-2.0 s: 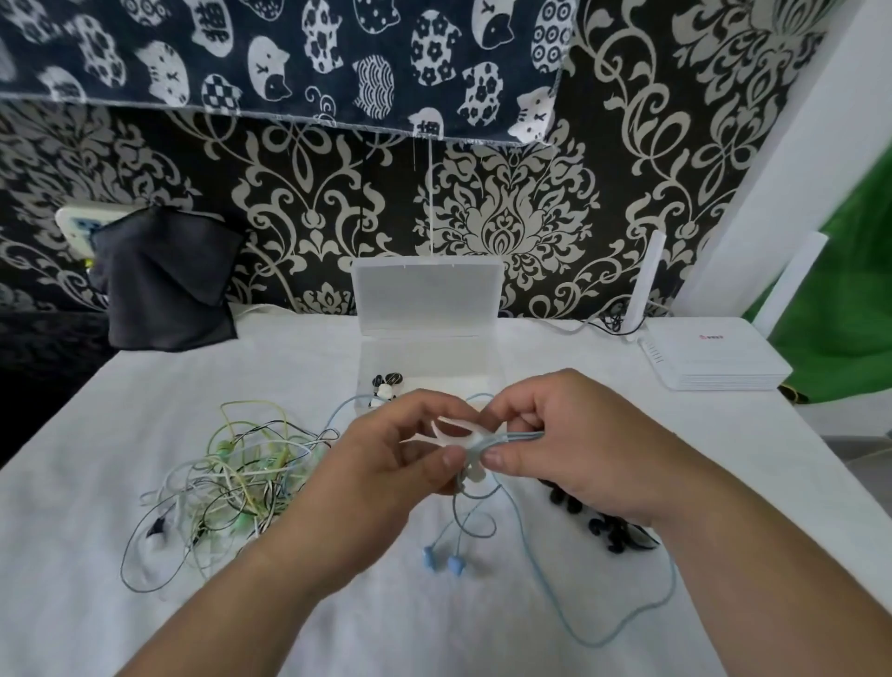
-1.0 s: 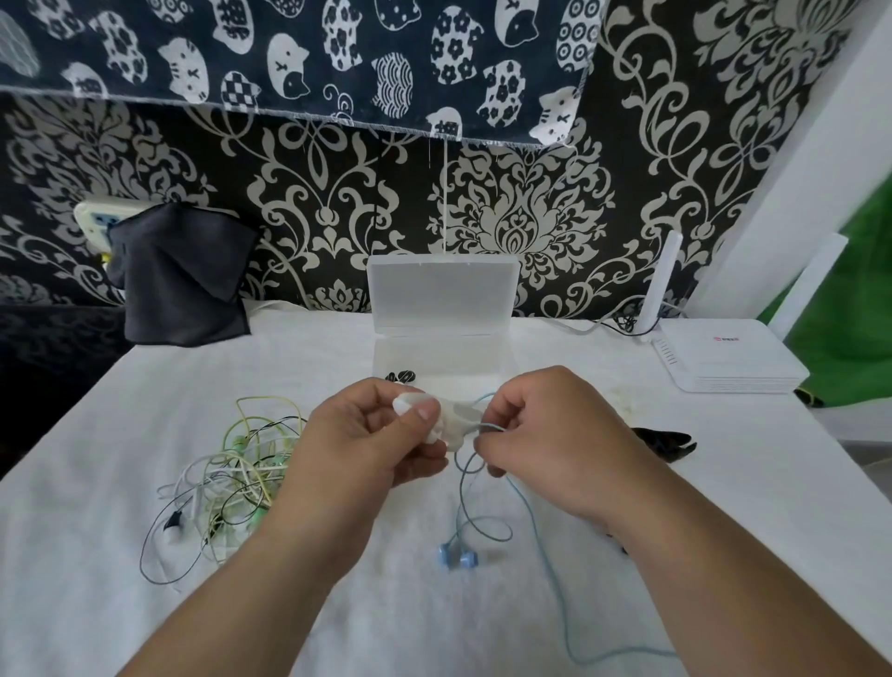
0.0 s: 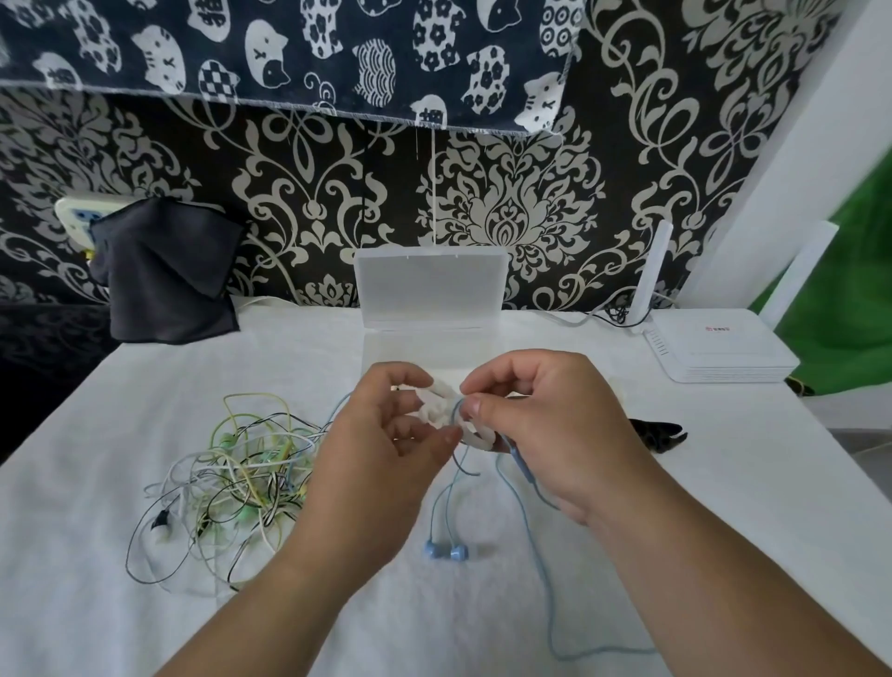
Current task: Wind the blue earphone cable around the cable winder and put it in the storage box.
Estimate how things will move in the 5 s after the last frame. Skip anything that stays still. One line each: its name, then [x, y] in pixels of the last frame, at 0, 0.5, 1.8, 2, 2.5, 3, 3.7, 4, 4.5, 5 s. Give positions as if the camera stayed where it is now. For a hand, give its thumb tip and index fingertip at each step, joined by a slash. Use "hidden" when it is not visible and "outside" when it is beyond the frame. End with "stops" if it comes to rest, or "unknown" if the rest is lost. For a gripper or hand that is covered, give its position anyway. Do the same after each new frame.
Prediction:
blue earphones with cable: [459, 416] [452, 413] [466, 436] [433, 446] [437, 414] [442, 413] [440, 422] [441, 422] [452, 418] [463, 430]
white cable winder: [452, 416] [449, 422] [432, 447] [435, 440] [442, 418] [452, 407] [447, 417] [452, 419] [455, 421] [454, 432]
left hand: [451, 427]/[436, 380] [453, 429]/[446, 406] [426, 453]/[445, 425] [433, 444]/[443, 418] [434, 426]/[430, 371] [433, 425]/[435, 384] [439, 443]/[453, 400] [434, 432]/[445, 413] [461, 444]/[450, 387] [446, 450]/[451, 424]
right hand: [465, 405]/[461, 394] [462, 410]/[461, 399] [519, 343]/[515, 323] [430, 433]/[429, 415] [445, 393]/[440, 426] [462, 381]/[464, 412] [456, 394]/[441, 420] [458, 396]/[454, 426] [459, 403]/[453, 432] [483, 396]/[475, 382]

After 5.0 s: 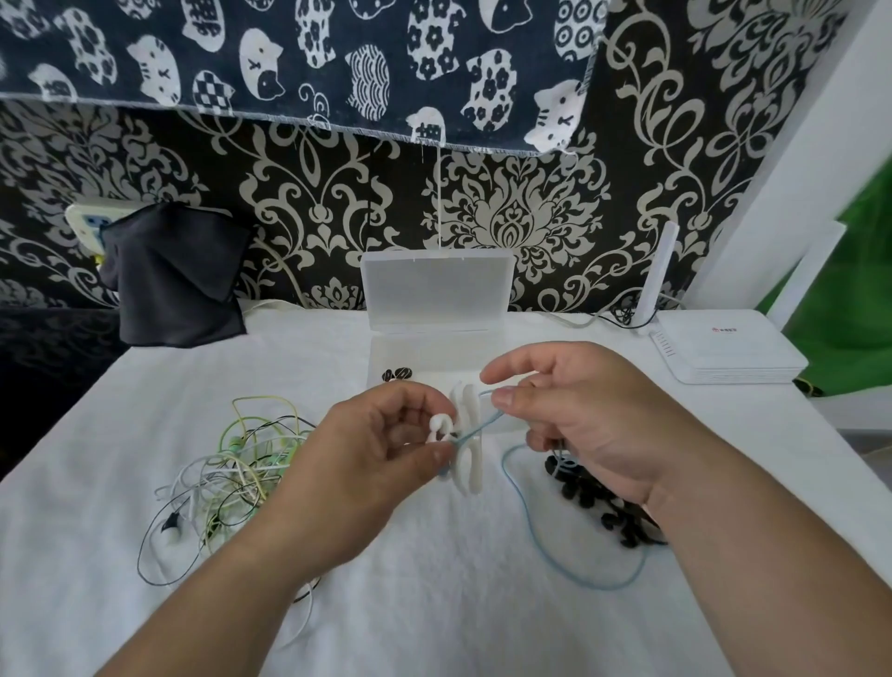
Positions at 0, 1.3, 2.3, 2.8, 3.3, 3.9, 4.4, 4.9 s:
blue earphones with cable: [471, 433] [422, 414] [418, 394] [443, 426] [468, 434] [415, 399] [468, 448] [421, 390]
white cable winder: [463, 436] [412, 393] [416, 389] [437, 426] [466, 434] [411, 397] [459, 448] [417, 389]
left hand: [455, 453]/[460, 427] [406, 400]/[406, 383] [411, 400]/[414, 386] [420, 432]/[433, 422] [461, 458]/[464, 431] [409, 404]/[411, 388] [446, 450]/[457, 443] [415, 396]/[418, 393]
right hand: [491, 399]/[483, 385] [436, 461]/[429, 505] [446, 442]/[444, 477] [468, 384]/[469, 419] [490, 392]/[492, 419] [443, 461]/[446, 501] [474, 407]/[494, 412] [449, 418]/[444, 462]

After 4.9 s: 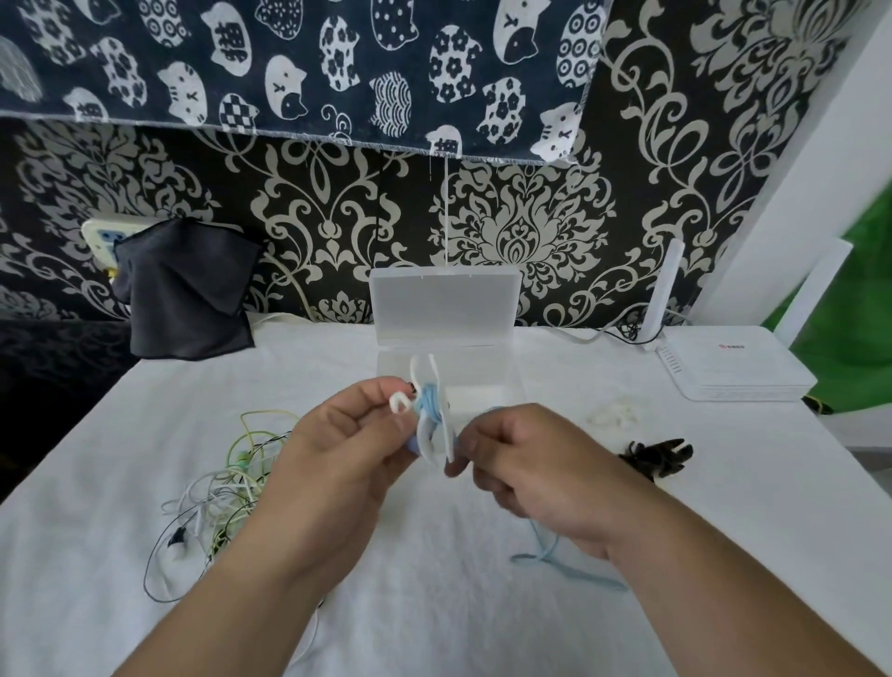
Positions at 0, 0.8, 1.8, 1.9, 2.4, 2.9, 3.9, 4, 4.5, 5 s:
blue earphones with cable: [429, 408] [451, 444] [423, 422] [426, 421] [422, 423] [427, 424] [455, 435] [435, 419] [421, 424] [483, 466]
white cable winder: [426, 408] [442, 444] [415, 414] [418, 414] [413, 415] [419, 418] [449, 431] [427, 413] [412, 419] [478, 464]
left hand: [424, 414]/[427, 412] [423, 445]/[444, 437] [417, 417]/[411, 409] [418, 421]/[414, 410] [405, 423]/[406, 413] [407, 427]/[413, 420] [452, 449]/[449, 430] [430, 424]/[424, 412] [411, 429]/[409, 420] [463, 480]/[466, 457]
right hand: [457, 435]/[452, 480] [489, 428]/[485, 455] [440, 480]/[441, 525] [442, 470]/[451, 516] [451, 508]/[460, 557] [473, 497]/[492, 538] [468, 431]/[475, 476] [453, 465]/[457, 509] [451, 464]/[465, 502] [510, 368]/[506, 407]

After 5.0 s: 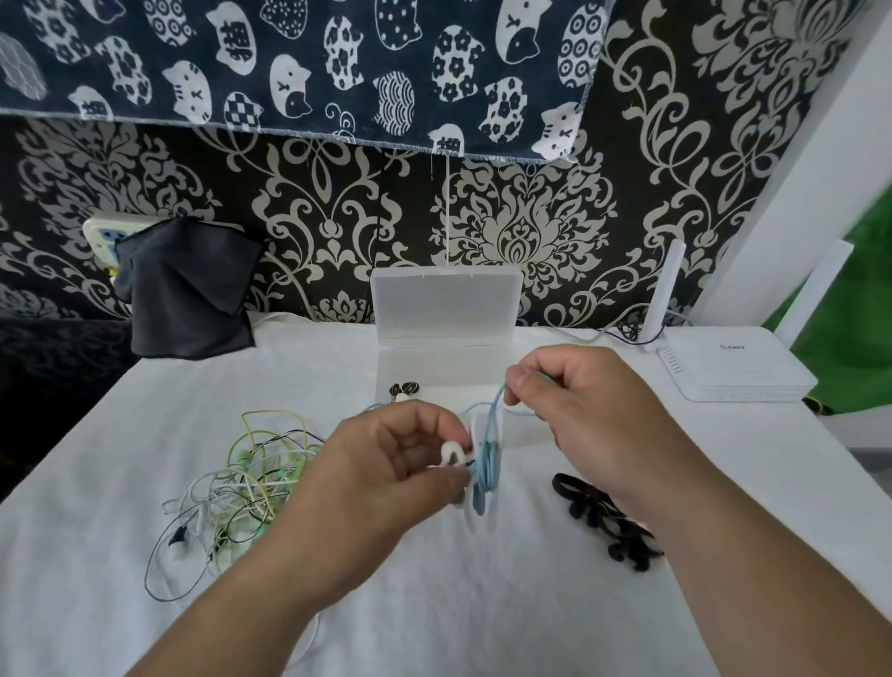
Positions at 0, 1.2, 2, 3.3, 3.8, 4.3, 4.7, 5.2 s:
blue earphones with cable: [485, 466] [453, 438] [493, 491] [419, 416] [402, 394] [356, 379] [352, 392] [354, 384]
white cable winder: [479, 463] [444, 438] [486, 488] [410, 408] [390, 395] [344, 378] [341, 389] [345, 382]
left hand: [465, 479]/[468, 457] [430, 444]/[438, 437] [474, 503]/[478, 484] [403, 407]/[407, 407] [385, 399]/[385, 390] [339, 384]/[336, 376] [340, 398]/[340, 391] [344, 391]/[343, 382]
right hand: [512, 368]/[508, 407] [516, 386]/[517, 413] [520, 361]/[513, 398] [431, 507]/[443, 585] [550, 363]/[535, 394] [570, 527]/[579, 517] [531, 363]/[533, 370] [555, 409]/[563, 422]

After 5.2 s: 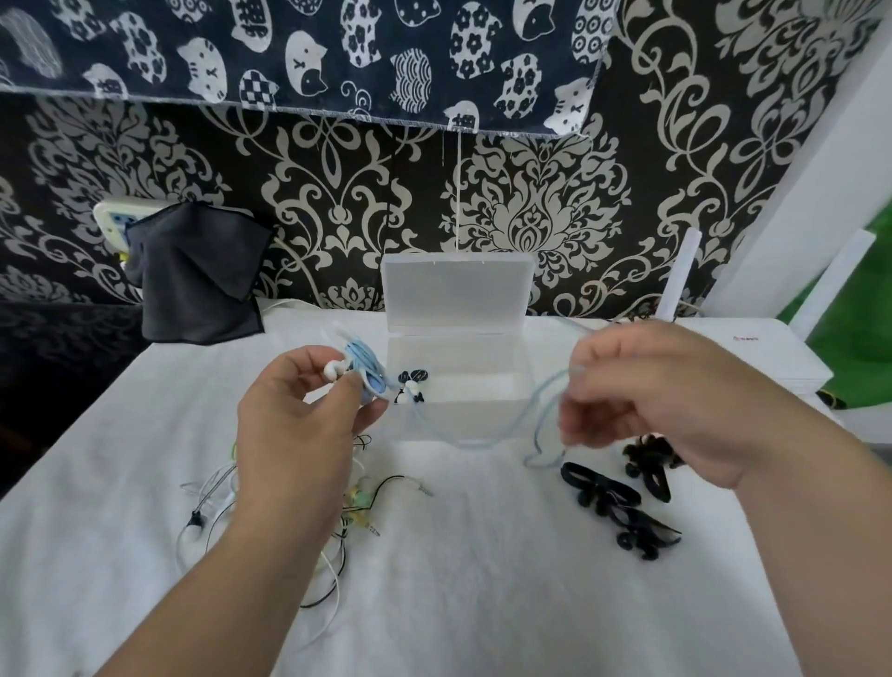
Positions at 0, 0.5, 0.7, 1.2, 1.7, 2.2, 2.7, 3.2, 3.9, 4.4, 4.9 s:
blue earphones with cable: [367, 368] [436, 387] [438, 392] [493, 457] [453, 400] [429, 392] [477, 444] [514, 475] [438, 407] [471, 454] [459, 403]
white cable winder: [357, 367] [427, 384] [427, 389] [485, 453] [446, 396] [419, 388] [468, 442] [505, 469] [427, 403] [461, 448] [452, 401]
left hand: [355, 376]/[355, 367] [422, 395]/[418, 385] [424, 399]/[421, 385] [469, 453]/[479, 454] [450, 411]/[441, 395] [426, 393]/[419, 385] [447, 441]/[463, 445] [494, 482]/[503, 460] [429, 409]/[423, 400] [453, 441]/[466, 440] [450, 415]/[455, 407]
right hand: [568, 396]/[577, 409] [434, 444]/[432, 433] [459, 435]/[453, 470] [524, 327]/[525, 373] [485, 433]/[485, 465] [473, 429]/[488, 485] [514, 343]/[527, 395] [549, 332]/[544, 395] [448, 451]/[468, 511] [480, 400]/[485, 444] [484, 413]/[491, 458]

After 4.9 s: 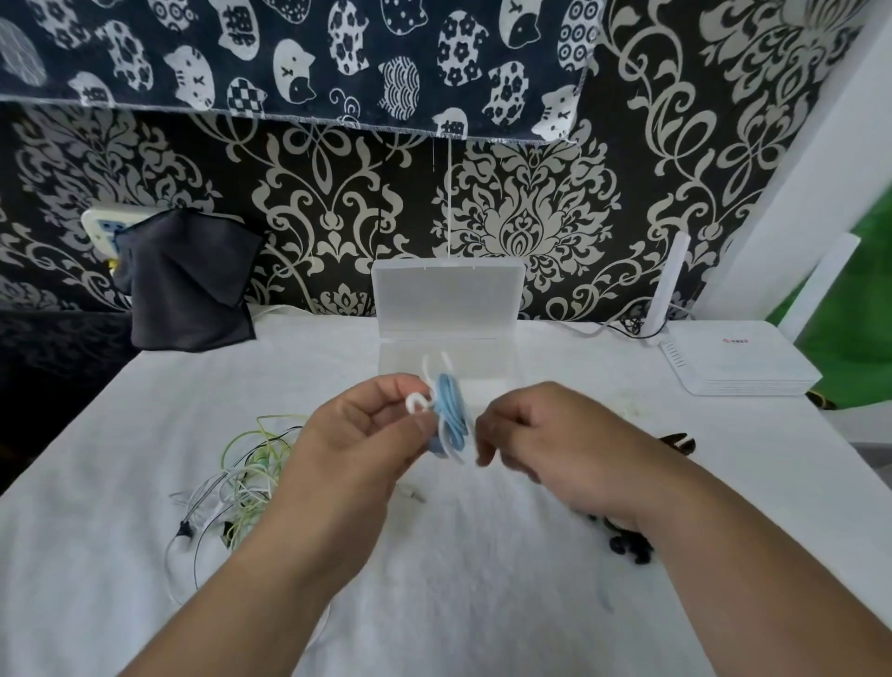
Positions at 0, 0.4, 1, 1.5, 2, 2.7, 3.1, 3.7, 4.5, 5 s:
blue earphones with cable: [449, 409] [431, 413] [489, 469] [432, 407] [422, 411] [427, 419] [437, 401] [435, 397] [446, 406] [441, 409]
white cable winder: [440, 408] [421, 407] [480, 464] [423, 401] [409, 407] [420, 412] [426, 400] [421, 394] [439, 397] [434, 400]
left hand: [439, 422]/[444, 414] [431, 412]/[422, 409] [472, 472]/[475, 454] [419, 410]/[420, 403] [405, 416]/[406, 404] [431, 435]/[435, 407] [438, 421]/[441, 394] [432, 419]/[422, 380] [434, 404]/[445, 378] [416, 411]/[433, 382]
right hand: [475, 419]/[482, 464] [447, 460]/[454, 515] [498, 375]/[507, 414] [458, 445]/[440, 483] [439, 461]/[440, 498] [454, 425]/[432, 415] [438, 417]/[454, 425] [419, 412]/[429, 418] [450, 394]/[454, 409] [450, 407]/[453, 420]

